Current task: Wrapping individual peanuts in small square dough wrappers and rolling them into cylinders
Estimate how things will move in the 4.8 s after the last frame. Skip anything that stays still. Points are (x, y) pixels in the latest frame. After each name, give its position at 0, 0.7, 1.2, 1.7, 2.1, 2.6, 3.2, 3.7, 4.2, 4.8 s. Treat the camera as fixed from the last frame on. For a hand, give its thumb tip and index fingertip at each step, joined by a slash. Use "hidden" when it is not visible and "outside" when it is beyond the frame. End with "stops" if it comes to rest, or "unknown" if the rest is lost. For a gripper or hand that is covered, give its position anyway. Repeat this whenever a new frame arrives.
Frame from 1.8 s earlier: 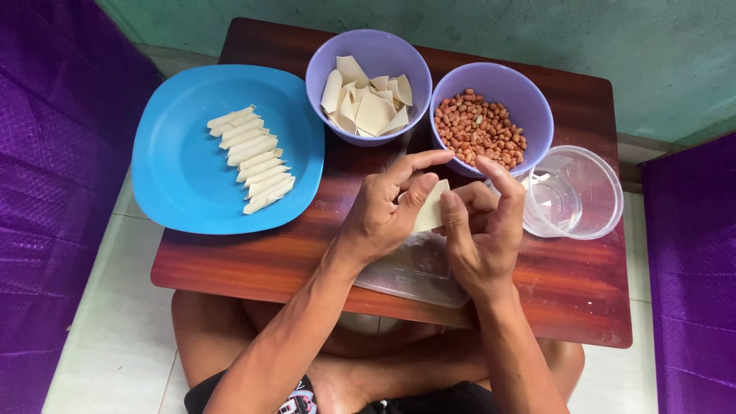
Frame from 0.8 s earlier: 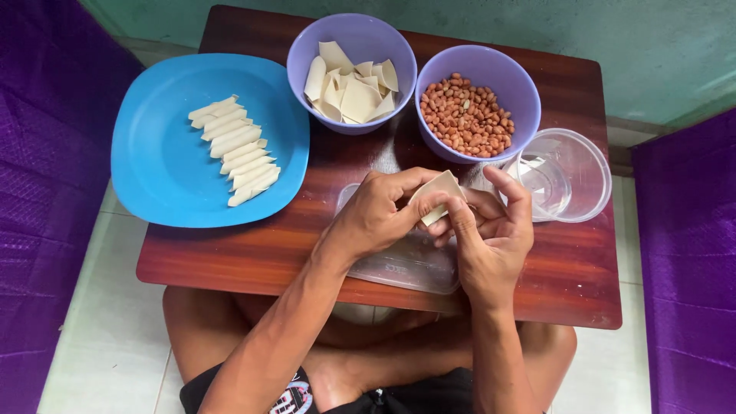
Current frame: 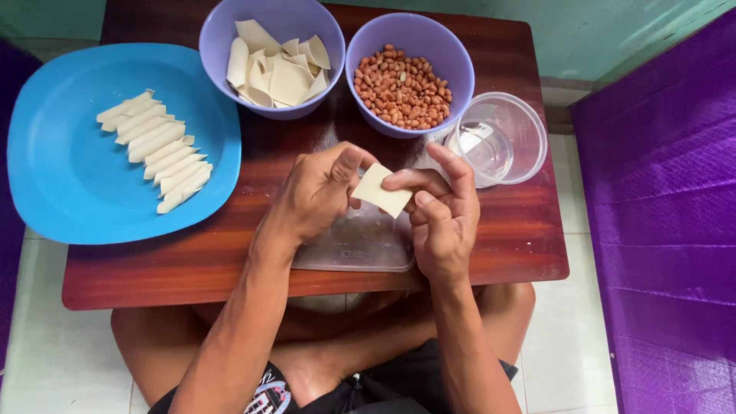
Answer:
small square dough wrapper: (383, 190) (380, 185) (386, 187) (378, 200) (383, 196) (382, 201) (386, 205) (351, 179) (367, 205) (358, 218)
left hand: (355, 146)/(374, 182) (388, 194)/(392, 174) (378, 169)/(393, 175) (392, 201)/(393, 187) (379, 186)/(384, 197) (379, 183)/(392, 197) (378, 187)/(378, 204) (335, 157)/(342, 184) (350, 196)/(354, 212) (362, 210)/(366, 216)
right hand: (421, 190)/(437, 145) (407, 191)/(438, 156) (404, 200)/(436, 164) (395, 205)/(428, 164) (409, 200)/(446, 165) (406, 201)/(442, 165) (406, 201)/(444, 164) (400, 184)/(412, 144) (391, 208)/(426, 163) (388, 210)/(424, 171)

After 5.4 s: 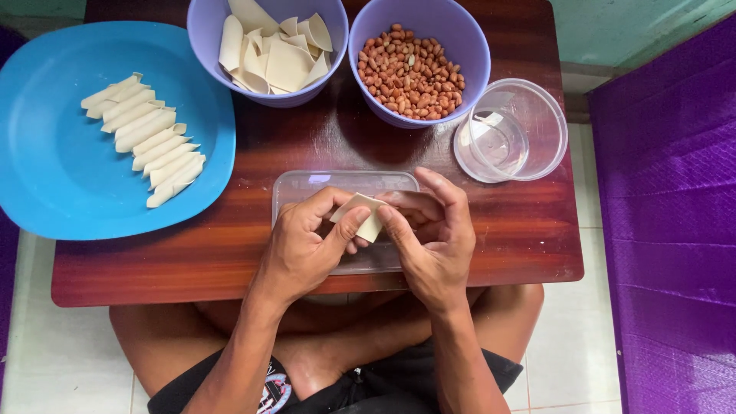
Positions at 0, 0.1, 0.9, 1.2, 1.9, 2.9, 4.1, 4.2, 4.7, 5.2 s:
small square dough wrapper: (360, 216) (361, 219) (358, 214) (360, 222) (362, 226) (372, 225) (375, 225) (377, 224) (373, 214) (367, 202)
left hand: (367, 211)/(367, 221) (370, 213)/(362, 230) (354, 202)/(365, 194) (379, 221)/(375, 212) (369, 215)/(381, 195) (367, 210)/(369, 202) (375, 218)/(380, 204) (374, 218)/(379, 204) (361, 212)/(358, 171) (364, 210)/(361, 191)
right hand: (387, 212)/(425, 168) (391, 214)/(426, 170) (379, 214)/(424, 162) (392, 213)/(428, 166) (385, 213)/(424, 161) (396, 208)/(425, 167) (390, 209)/(421, 168) (393, 207)/(424, 166) (395, 205)/(422, 168) (379, 202)/(397, 158)

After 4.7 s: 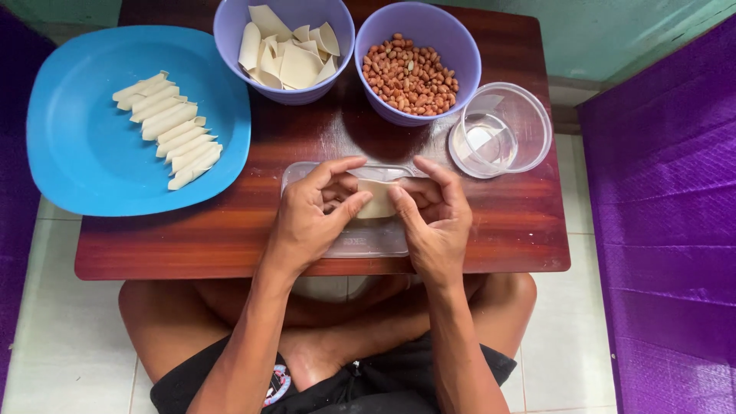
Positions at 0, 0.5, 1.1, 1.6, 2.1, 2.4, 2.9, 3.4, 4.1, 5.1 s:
small square dough wrapper: (375, 199) (370, 187) (367, 181) (371, 197) (372, 186) (373, 186) (374, 198) (370, 171) (350, 184) (356, 184)
left hand: (364, 197)/(362, 159) (367, 193)/(365, 177) (356, 175)/(361, 169) (363, 196)/(371, 176) (370, 187)/(358, 145) (366, 186)/(359, 147) (375, 194)/(385, 171) (355, 176)/(352, 128) (339, 158)/(350, 151) (343, 178)/(345, 181)
right hand: (395, 190)/(420, 158) (381, 187)/(398, 146) (383, 188)/(395, 152) (384, 183)/(399, 147) (393, 189)/(413, 147) (395, 189)/(415, 146) (391, 190)/(410, 150) (389, 170)/(422, 127) (375, 184)/(402, 152) (368, 182)/(402, 142)

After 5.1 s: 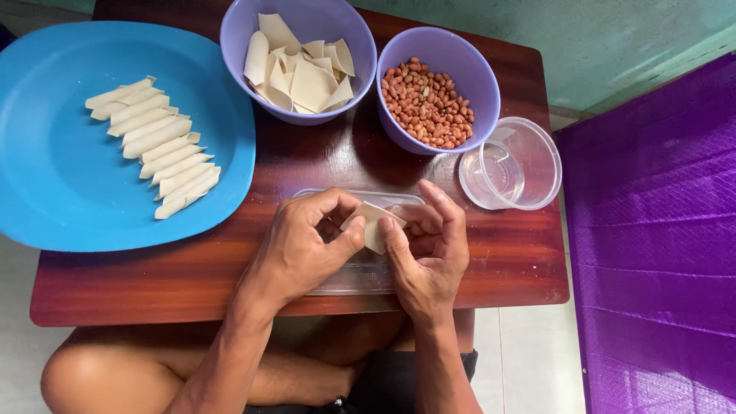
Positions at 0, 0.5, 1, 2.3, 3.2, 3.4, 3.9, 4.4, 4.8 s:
small square dough wrapper: (376, 225) (369, 227) (368, 227) (376, 226) (377, 234) (377, 236) (380, 225) (383, 243) (388, 238)
left hand: (364, 219)/(365, 222) (365, 220)/(359, 227) (361, 221)/(358, 230) (366, 226)/(366, 224) (362, 217)/(372, 179) (362, 221)/(362, 230) (355, 219)/(366, 221) (374, 266)/(386, 244) (378, 262)/(384, 251)
right hand: (388, 223)/(426, 182) (385, 226)/(425, 185) (383, 228)/(423, 188) (390, 221)/(424, 184) (404, 229)/(464, 199) (399, 232)/(473, 202) (402, 228)/(455, 196) (421, 258)/(480, 225) (406, 254)/(466, 212)

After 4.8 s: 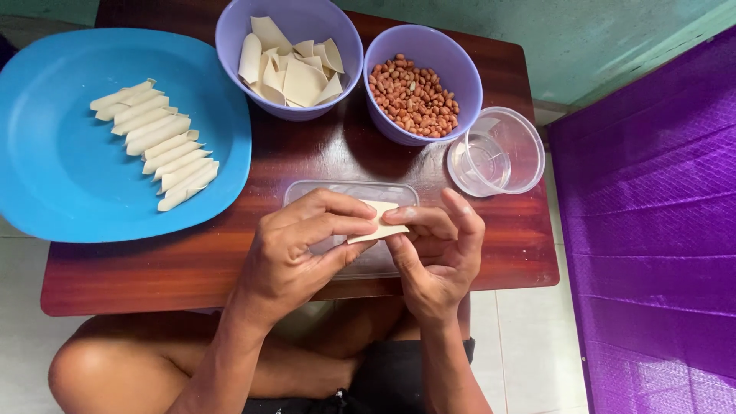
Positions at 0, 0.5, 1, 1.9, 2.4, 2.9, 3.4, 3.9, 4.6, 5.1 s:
small square dough wrapper: (377, 220) (375, 226) (372, 228) (363, 225) (372, 226) (374, 226) (367, 226) stops
left hand: (368, 241)/(374, 229) (353, 246)/(363, 214) (365, 238)/(367, 232) (366, 254)/(365, 208) (370, 265)/(361, 223) (362, 248)/(359, 230) (363, 243)/(355, 207) (365, 243)/(358, 203) (343, 234)/(347, 210) (343, 234)/(349, 209)
right hand: (396, 236)/(450, 194) (397, 245)/(449, 201) (397, 234)/(442, 199) (398, 227)/(399, 187) (388, 234)/(386, 191) (386, 232)/(395, 188) (393, 229)/(397, 187) (374, 232)/(393, 185) (374, 232)/(395, 186) (377, 234)/(399, 188)

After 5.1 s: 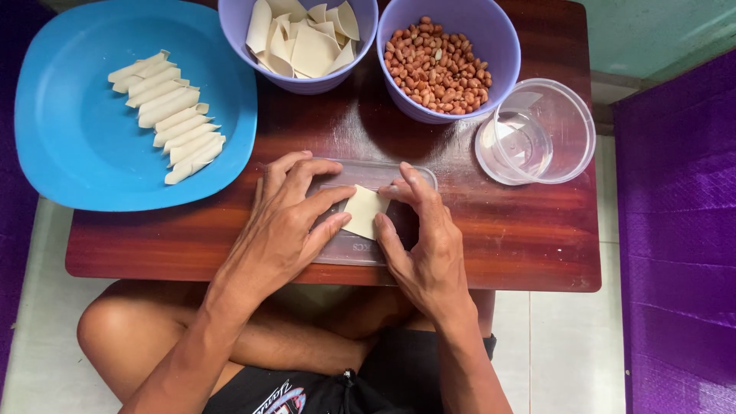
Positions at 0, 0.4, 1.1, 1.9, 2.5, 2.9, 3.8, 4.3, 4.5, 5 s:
left hand: (346, 217)/(353, 190) (376, 235)/(363, 188) (355, 225)/(355, 185) (344, 233)/(337, 223) (359, 233)/(351, 191) (370, 240)/(361, 193) (414, 23)/(422, 30) (393, 31)/(411, 2) (392, 32)/outside (392, 35)/(411, 8)
right hand: (380, 219)/(405, 170) (413, 208)/(428, 166) (402, 211)/(417, 172) (388, 212)/(413, 172) (399, 211)/(414, 170) (403, 210)/(417, 170) (456, 42)/(438, 49) (414, 70)/(397, 27) (412, 82)/(402, 16) (425, 73)/(418, 16)

